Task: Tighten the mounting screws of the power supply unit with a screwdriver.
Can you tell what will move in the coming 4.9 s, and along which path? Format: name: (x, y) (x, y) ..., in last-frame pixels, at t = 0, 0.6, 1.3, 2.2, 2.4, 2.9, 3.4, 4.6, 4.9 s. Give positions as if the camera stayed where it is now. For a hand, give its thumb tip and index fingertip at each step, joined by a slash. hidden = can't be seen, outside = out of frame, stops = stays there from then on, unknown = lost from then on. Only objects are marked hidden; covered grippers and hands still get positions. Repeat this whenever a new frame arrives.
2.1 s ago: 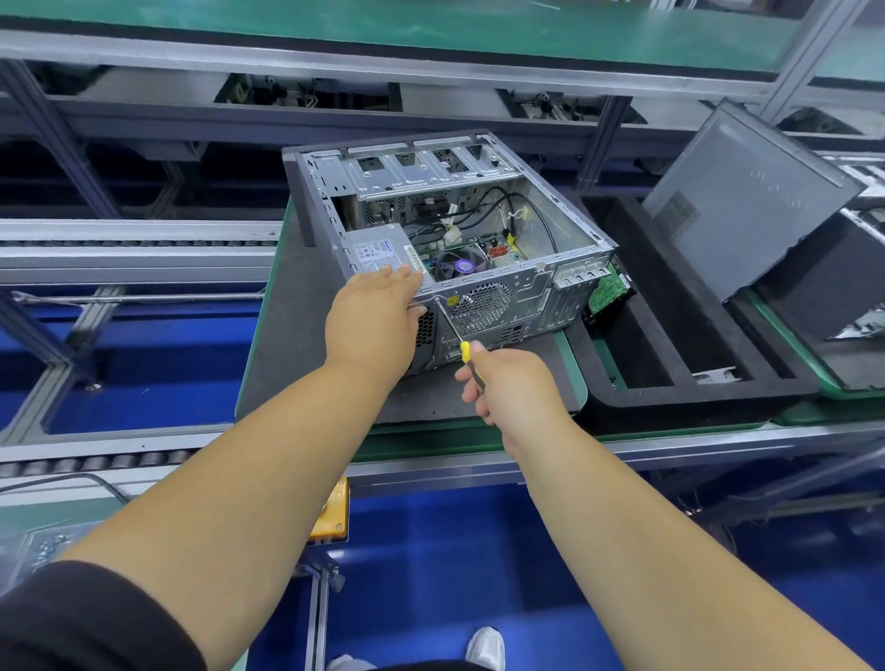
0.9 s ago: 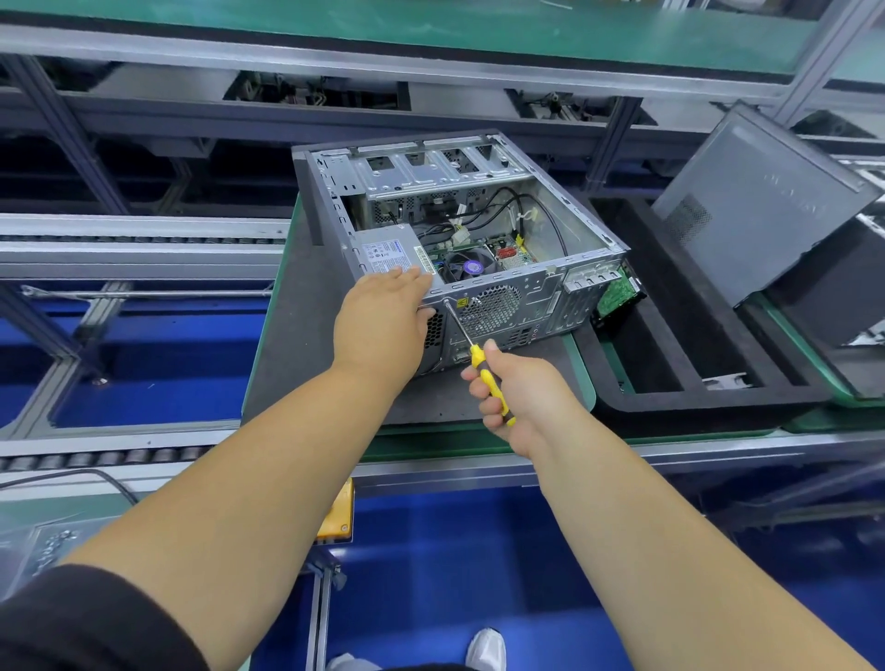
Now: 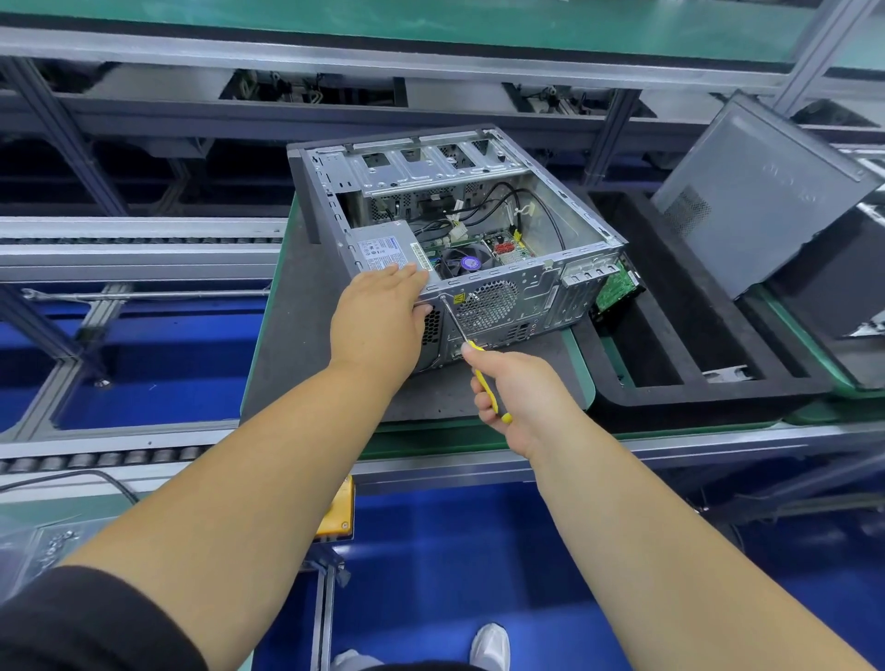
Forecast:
yellow and black screwdriver: (472, 350) (474, 348) (474, 349) (533, 315) (607, 273) (715, 289) (685, 348) (668, 356) (689, 333)
left hand: (417, 308)/(416, 278) (418, 305)/(417, 273) (418, 308)/(419, 277) (467, 277)/(469, 248) (542, 265)/(549, 230) (629, 298)/(643, 276) (623, 329)/(638, 318) stops
right hand: (459, 343)/(466, 367) (460, 345)/(471, 369) (463, 340)/(472, 371) (538, 323)/(516, 335) (617, 297)/(600, 278) (725, 287)/(728, 287) (688, 337)/(692, 348) (660, 345)/(669, 351) (692, 319)/(696, 328)

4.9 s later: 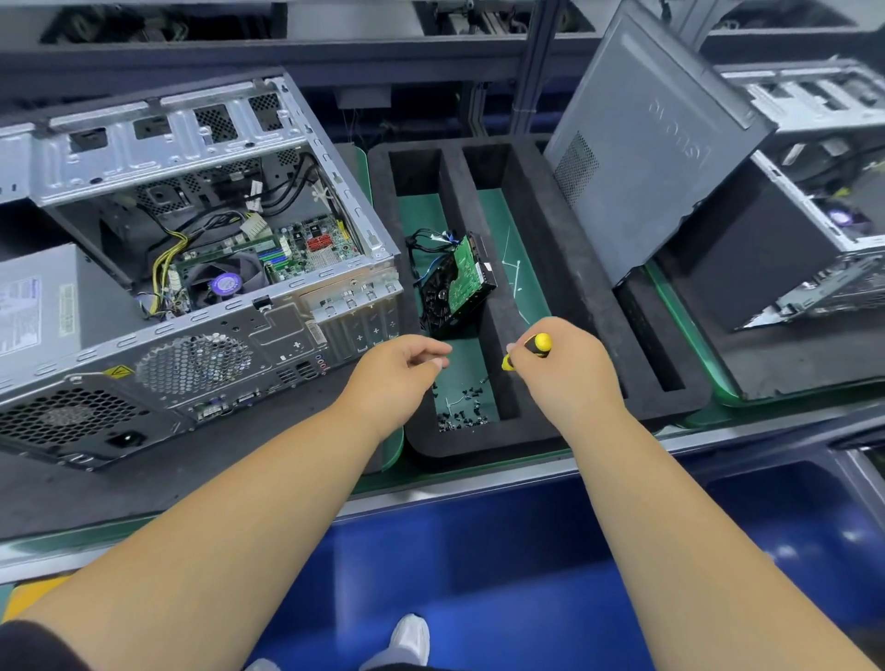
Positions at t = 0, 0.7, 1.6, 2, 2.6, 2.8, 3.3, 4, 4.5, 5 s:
yellow and black screwdriver: (513, 360) (551, 319) (132, 290) outside outside (13, 515) (35, 496) outside outside outside
small screw: hidden (472, 345) (51, 322) outside outside outside outside outside outside outside
left hand: (437, 360)/(452, 348) (465, 340)/(474, 340) (92, 285)/(110, 306) outside outside outside outside outside stops
right hand: (516, 342)/(522, 353) (586, 285)/(578, 298) (183, 251)/(172, 264) outside outside (23, 500)/outside (50, 485)/(13, 527) outside outside outside

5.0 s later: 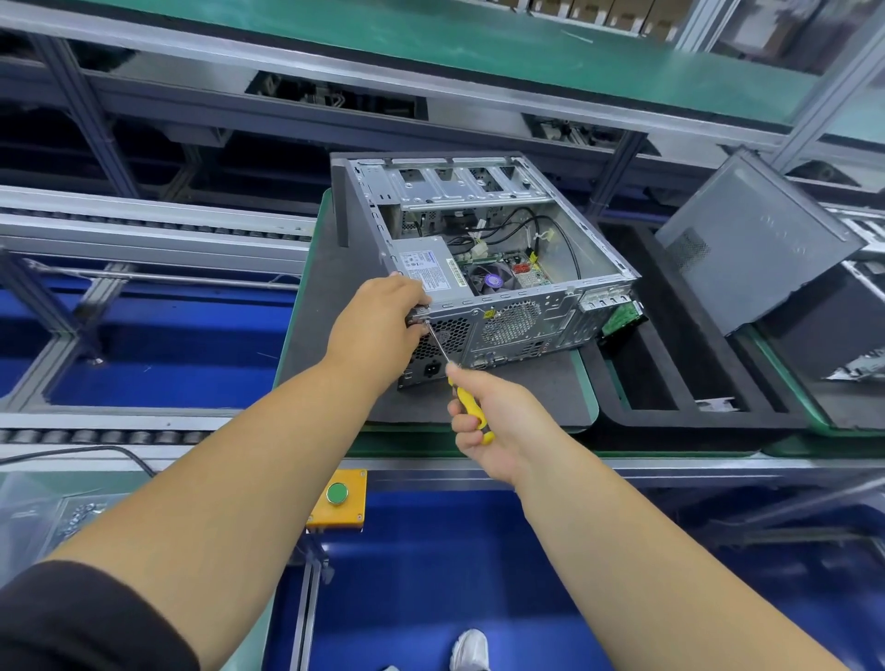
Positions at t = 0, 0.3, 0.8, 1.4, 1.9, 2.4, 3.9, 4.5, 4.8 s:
right hand: (448, 369)/(442, 392) (469, 372)/(432, 402) (470, 366)/(433, 400) (461, 364)/(433, 401) (454, 359)/(438, 395) (451, 364)/(442, 396) (447, 368)/(440, 396) (443, 379)/(452, 391) (461, 368)/(441, 400)

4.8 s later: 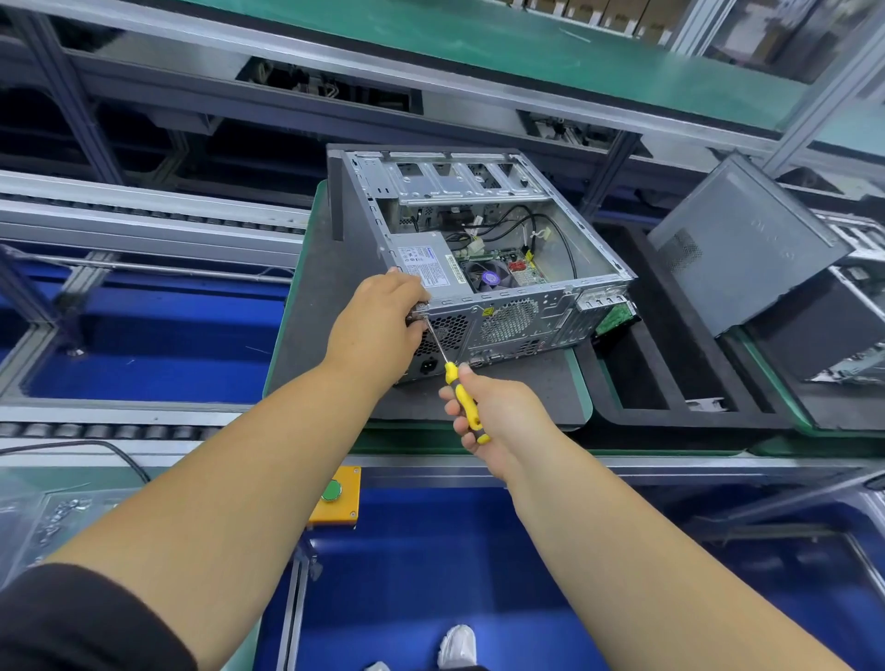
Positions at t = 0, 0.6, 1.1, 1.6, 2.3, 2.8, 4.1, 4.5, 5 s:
yellow and black screwdriver: (454, 376) (450, 373) (454, 373) (454, 368) (490, 364) (585, 333) (658, 366) (649, 366) (686, 335)
left hand: (419, 322)/(423, 298) (418, 324)/(423, 299) (418, 324)/(423, 299) (418, 324)/(423, 300) (409, 317)/(425, 295) (522, 272)/(539, 287) (608, 357)/(617, 360) (606, 356)/(615, 359) (614, 349)/(627, 351)
right hand: (460, 366)/(440, 397) (460, 364)/(425, 397) (462, 360)/(436, 395) (450, 363)/(446, 401) (496, 373)/(478, 381) (600, 347)/(599, 335) (658, 359)/(656, 353) (650, 362)/(647, 355) (685, 329)/(687, 321)

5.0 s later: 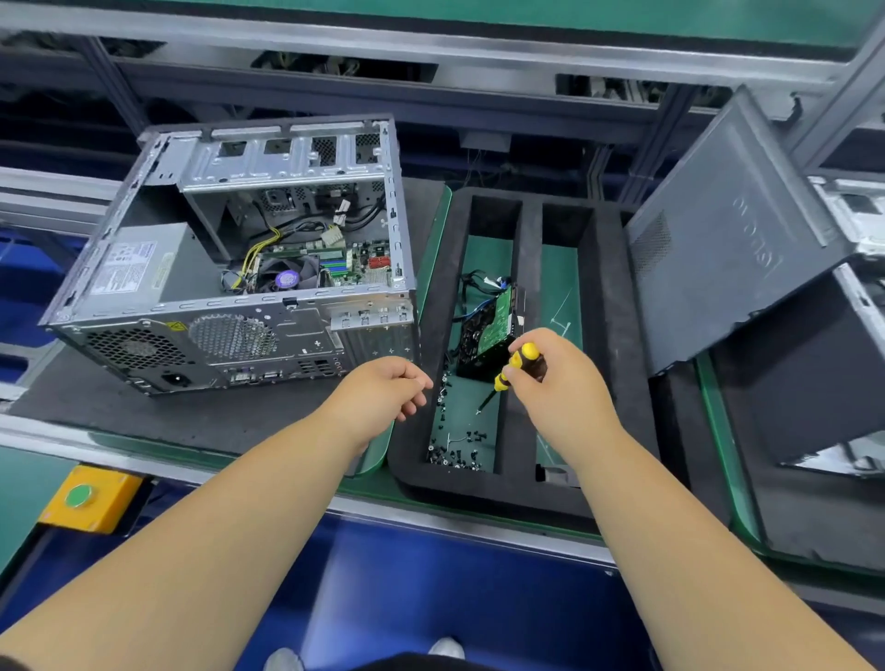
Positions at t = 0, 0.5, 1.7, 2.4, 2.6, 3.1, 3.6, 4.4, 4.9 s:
yellow and black screwdriver: (506, 376) (547, 341) (389, 303) outside outside (146, 306) (193, 310) (201, 478) (182, 491)
open computer case with power supply: (249, 257) (249, 257) (249, 257) (249, 257) (249, 257) (262, 254) (285, 262) (285, 272) (285, 272)
small screw: (478, 411) (479, 374) (319, 329) outside outside (91, 247) (130, 244) (177, 411) (160, 427)
left hand: (410, 384)/(428, 387) (479, 369)/(486, 375) (326, 321)/(334, 324) outside/(9, 305) outside (4, 289)/(47, 273) (77, 370)/(92, 312) (122, 442)/(146, 435) (167, 433)/(187, 431)
right hand: (510, 366)/(509, 356) (572, 322)/(577, 309) (434, 288)/(426, 261) outside/(0, 264) outside/(33, 306) (124, 313)/(166, 317) (175, 316)/(206, 321) (198, 480)/(189, 495) (181, 487)/(173, 502)

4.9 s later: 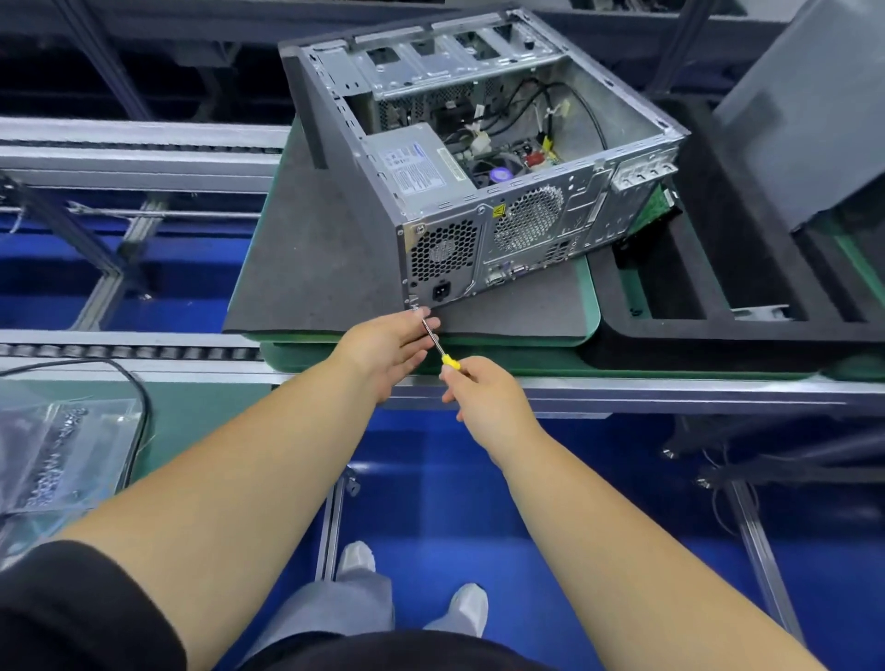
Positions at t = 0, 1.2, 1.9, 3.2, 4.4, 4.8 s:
right hand: (448, 361)/(443, 375) (456, 345)/(433, 378) (456, 348)/(424, 380) (439, 350)/(449, 373) (452, 342)/(436, 380) (447, 345)/(441, 382)

